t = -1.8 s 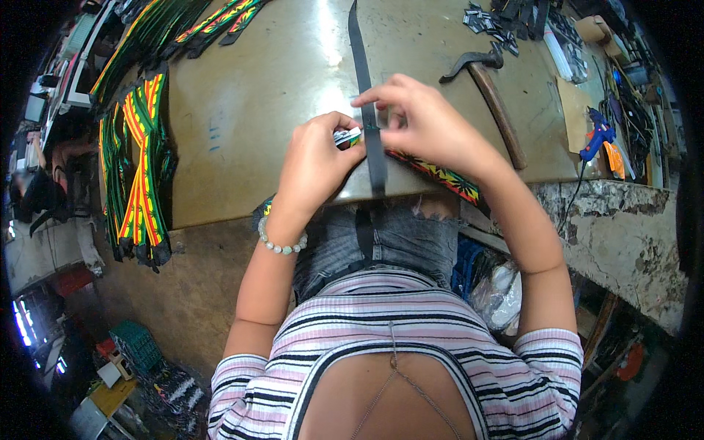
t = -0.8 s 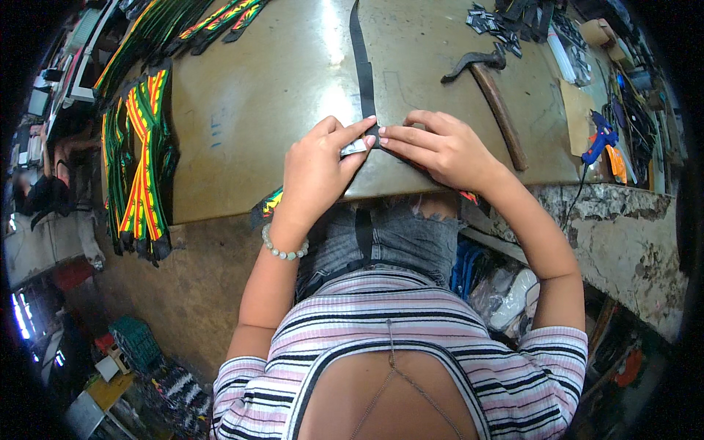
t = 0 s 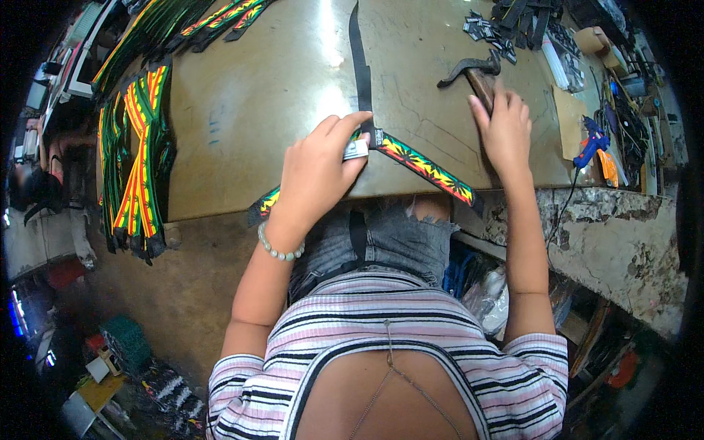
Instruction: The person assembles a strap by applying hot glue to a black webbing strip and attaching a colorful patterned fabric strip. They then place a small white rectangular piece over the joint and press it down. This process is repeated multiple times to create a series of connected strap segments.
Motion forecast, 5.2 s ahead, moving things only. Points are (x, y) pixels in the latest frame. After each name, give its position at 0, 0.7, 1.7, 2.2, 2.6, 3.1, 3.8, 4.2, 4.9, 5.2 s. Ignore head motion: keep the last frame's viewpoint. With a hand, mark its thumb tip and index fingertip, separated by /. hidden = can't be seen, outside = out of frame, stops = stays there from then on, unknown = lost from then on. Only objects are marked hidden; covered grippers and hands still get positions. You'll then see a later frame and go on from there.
wooden-handled hammer: (484, 93) (415, 126) (488, 85) stops
blue hot glue gun: (595, 140) (595, 140) (595, 140) (595, 140) (595, 140) (594, 110) (437, 105) (438, 155) (588, 135) (588, 135)
colorful V-shaped strap: (383, 140) (374, 138) (379, 131) (380, 127) (377, 127) (376, 124) stops
black webbing strip: (363, 88) (362, 94) (401, 78) (376, 162) (371, 168) (374, 165) (376, 167) (375, 171) (378, 148) (378, 148)
bunch of white labels: (355, 148) (337, 168) (346, 131) (363, 136) (355, 135) (349, 156) (355, 157) (353, 155) (351, 159) (339, 157)
left hand: (364, 142)/(364, 125) (348, 159)/(336, 146) (358, 129)/(346, 123) (358, 143)/(370, 119) (352, 142)/(366, 115) (346, 164)/(357, 137) (349, 161)/(363, 134) (350, 159)/(362, 132) (360, 132)/(356, 96) (366, 146)/(356, 105)
right hand: (476, 98)/(500, 87) (415, 139)/(433, 150) (385, 109)/(377, 93) (397, 213)/(385, 188) (440, 268)/(427, 229) (584, 104)/(589, 106) (431, 127)/(447, 88) (444, 168)/(446, 133) (374, 155)/(368, 142) (385, 144)/(383, 137)

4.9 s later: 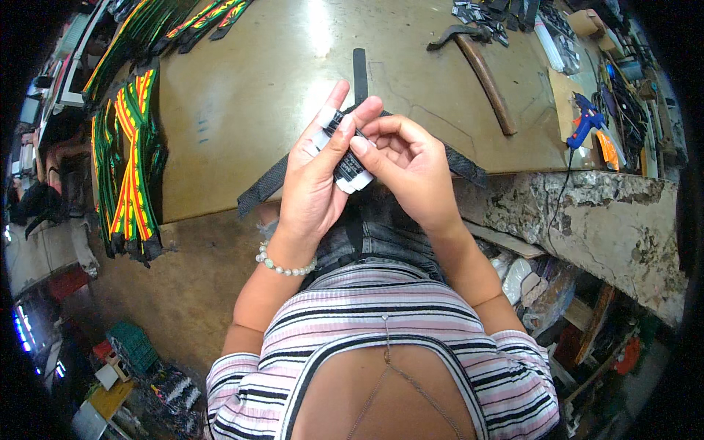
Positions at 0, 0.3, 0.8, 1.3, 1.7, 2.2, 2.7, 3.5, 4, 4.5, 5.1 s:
colorful V-shaped strap: (361, 110) (361, 110) (361, 110) (361, 110) (361, 110) (361, 110) (361, 110) (368, 124) (371, 130) (380, 133) (362, 128)
black webbing strip: (360, 77) (360, 77) (360, 77) (360, 77) (360, 77) (360, 77) (360, 77) (360, 77) (383, 120) (377, 116) (362, 85)
bunch of white labels: (339, 148) (327, 148) (338, 148) (339, 168) (330, 174) (330, 175) (328, 137) (337, 137) (346, 148) (357, 151) (335, 146)
small white printed label: hidden (360, 135) (363, 173) (373, 176) (386, 163) (384, 165) (357, 120) (362, 125) (359, 127) stops
left hand: (345, 120)/(342, 85) (352, 135)/(342, 94) (347, 128)/(339, 68) (368, 166)/(373, 155) (375, 169)/(366, 165) (375, 168)/(371, 159) (352, 124)/(338, 126) (351, 131)/(338, 124) (356, 133)/(351, 128) (366, 135)/(359, 116) (352, 141)/(349, 119)
right hand: (361, 143)/(355, 131) (372, 132)/(370, 125) (375, 203)/(374, 199) (392, 165)/(383, 162) (390, 171)/(380, 153) (393, 165)/(383, 159) (362, 118)/(370, 120) (390, 195)/(388, 174) (379, 100)/(369, 94) (372, 105)/(372, 98) (395, 159)/(372, 132)

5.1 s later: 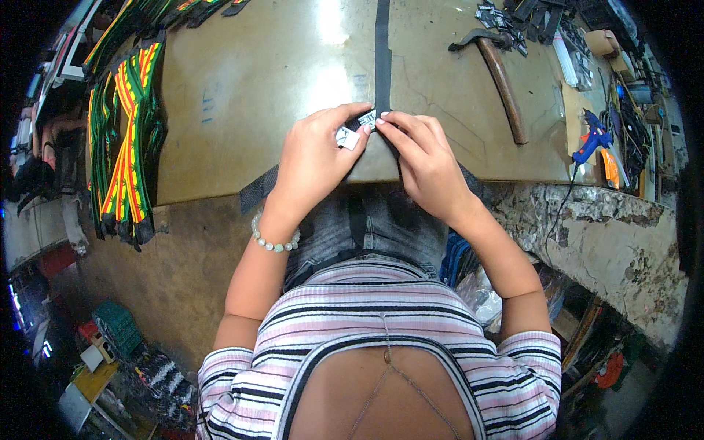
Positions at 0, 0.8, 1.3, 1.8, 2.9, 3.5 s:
wooden-handled hammer: (499, 76) (416, 119) (458, 104) (482, 43) stops
colorful V-shaped strap: (380, 121) (382, 117) (384, 119) (426, 11) hidden hidden
black webbing strip: (383, 77) (371, 46) (374, 45) outside hidden hidden
black webbing strip: hidden hidden hidden hidden outside (378, 87)
bunch of white labels: (347, 137) (340, 148) (342, 149) (309, 160) (293, 134) (345, 161)
small white printed label: (368, 119) (368, 121) (370, 122) (430, 11) hidden hidden
left hand: (364, 133)/(363, 111) (358, 142)/(347, 121) (357, 144)/(344, 126) (335, 135)/(320, 107) (315, 104)/(318, 104) (366, 148)/(357, 151)
right hand: (406, 156)/(385, 127) (425, 121)/(439, 128) (461, 117)/(475, 110) (462, 22)/(454, 25) outside (365, 77)/(359, 79)

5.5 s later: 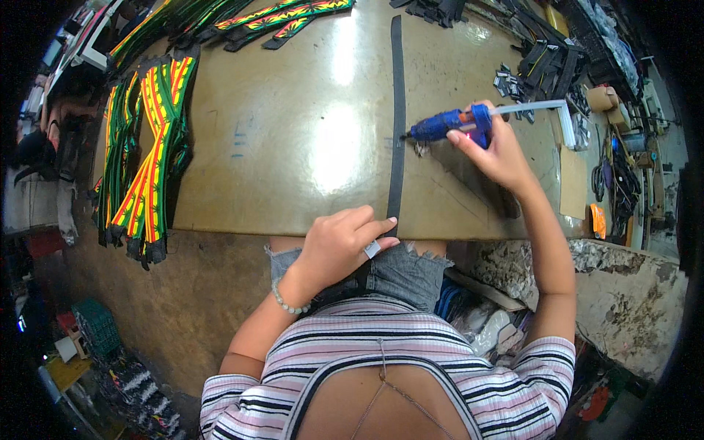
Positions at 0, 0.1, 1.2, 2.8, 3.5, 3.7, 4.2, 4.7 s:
blue hot glue gun: (456, 124) (457, 119) (595, 189) (595, 189) (594, 169) (495, 125) (462, 122) (471, 169)
black webbing strip: (399, 137) (399, 137) (405, 155) stops
colorful V-shaped strap: hidden hidden outside (391, 134) (397, 134) stops
bunch of white labels: (372, 249) (372, 249) (319, 4) (371, 147) stops
left hand: (393, 245)/(391, 222) (393, 246)/(391, 223) (341, 5)/outside (383, 137)/(376, 126) (386, 140)/(375, 135) stops
right hand: (450, 140)/(464, 119) (450, 129)/(464, 111) (560, 168)/(552, 168) (403, 143)/(405, 132) (591, 162)/(592, 174) (499, 142)/(501, 123) (449, 134)/(472, 115) (467, 186)/(476, 157)

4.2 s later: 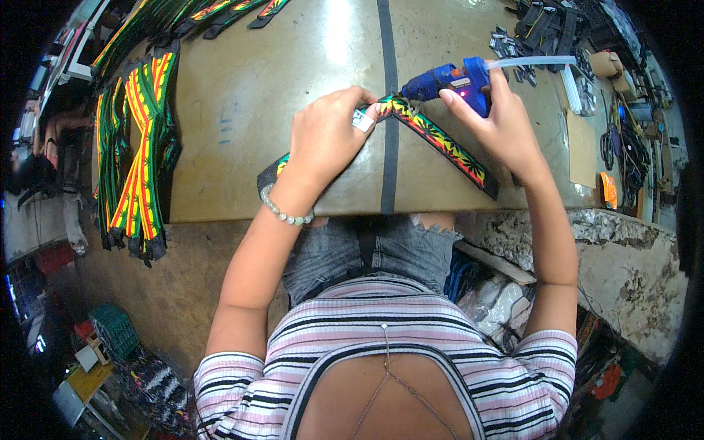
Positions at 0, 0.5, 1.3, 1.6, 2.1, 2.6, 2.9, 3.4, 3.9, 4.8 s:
blue hot glue gun: (455, 82) (469, 132) (598, 162) stops
black webbing strip: (392, 130) (392, 130) (392, 130) (392, 130) (392, 130) (392, 130) (396, 121) (390, 101) (390, 98) (392, 92)
colorful V-shaped strap: (392, 104) (390, 104) (387, 132) (392, 135) (390, 133) (390, 134) (388, 134) (391, 137) stops
bunch of white labels: (362, 121) (359, 119) (352, 150) (375, 183) (357, 196) (355, 147) (360, 151) (364, 153) (367, 155) (374, 158)
small black tag: hidden hidden (516, 76) (458, 146) (392, 174) (381, 135) (381, 136) hidden hidden (378, 139)
left hand: (379, 109)/(369, 104) (377, 110)/(364, 104) (371, 134)/(359, 130) (402, 169)/(392, 153) (384, 187)/(371, 183) (372, 136)/(351, 131) (374, 137)/(364, 128) (380, 137)/(373, 128) (382, 137)/(375, 131) (391, 144)/(380, 122)
right hand: (444, 97)/(468, 77) (468, 152)/(476, 121) (516, 77)/(520, 77) (471, 156)/(471, 144) (405, 183)/(401, 172) (411, 171)/(408, 159) (387, 226)/(373, 206) (389, 117)/(388, 115) (389, 119)/(390, 115) (386, 108)/(406, 101)

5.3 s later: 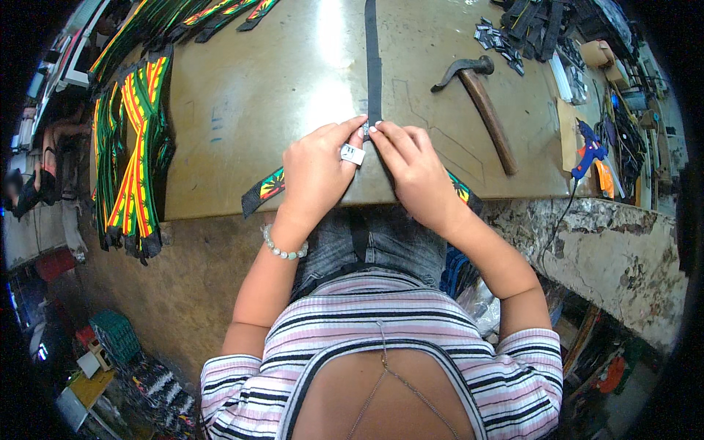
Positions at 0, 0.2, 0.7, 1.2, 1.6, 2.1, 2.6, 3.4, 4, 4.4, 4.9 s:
wooden-handled hammer: (482, 104) (482, 104) (414, 138) (466, 113) (505, 112) stops
blue hot glue gun: (591, 148) (591, 148) (591, 148) (591, 148) (591, 148) (591, 148) (591, 148) (591, 148) (460, 100) (449, 100) (549, 109)
black webbing strip: (374, 77) (374, 75) (374, 63) (375, 70) (411, 66) (396, 67) (377, 150) (371, 163) (377, 158) stops
colorful V-shaped strap: (373, 131) (378, 131) (371, 131) (376, 131) (389, 95) (388, 136) (375, 123) (381, 127) stops
bunch of white labels: (352, 154) (350, 154) (338, 161) (344, 161) (373, 164) (354, 137) (355, 135) (359, 136) (352, 163) (354, 163) (346, 155)
left hand: (360, 133)/(362, 121) (359, 133)/(362, 117) (346, 142)/(343, 134) (355, 145)/(343, 134) (389, 135)/(376, 139) (370, 125)/(352, 131) (355, 121)/(354, 111) (357, 122)/(370, 99) (362, 140)/(362, 132) (364, 140)/(362, 132) (360, 135)/(359, 120)
right hand: (389, 165)/(375, 136) (411, 141)/(396, 119) (404, 143)/(423, 144) (466, 120)/(476, 121) (406, 89)/(377, 102) (390, 85)/(374, 62) (385, 135)/(380, 120) (600, 162)/(603, 177) (455, 116)/(460, 101) (438, 117)/(450, 93) (547, 123)/(543, 114)

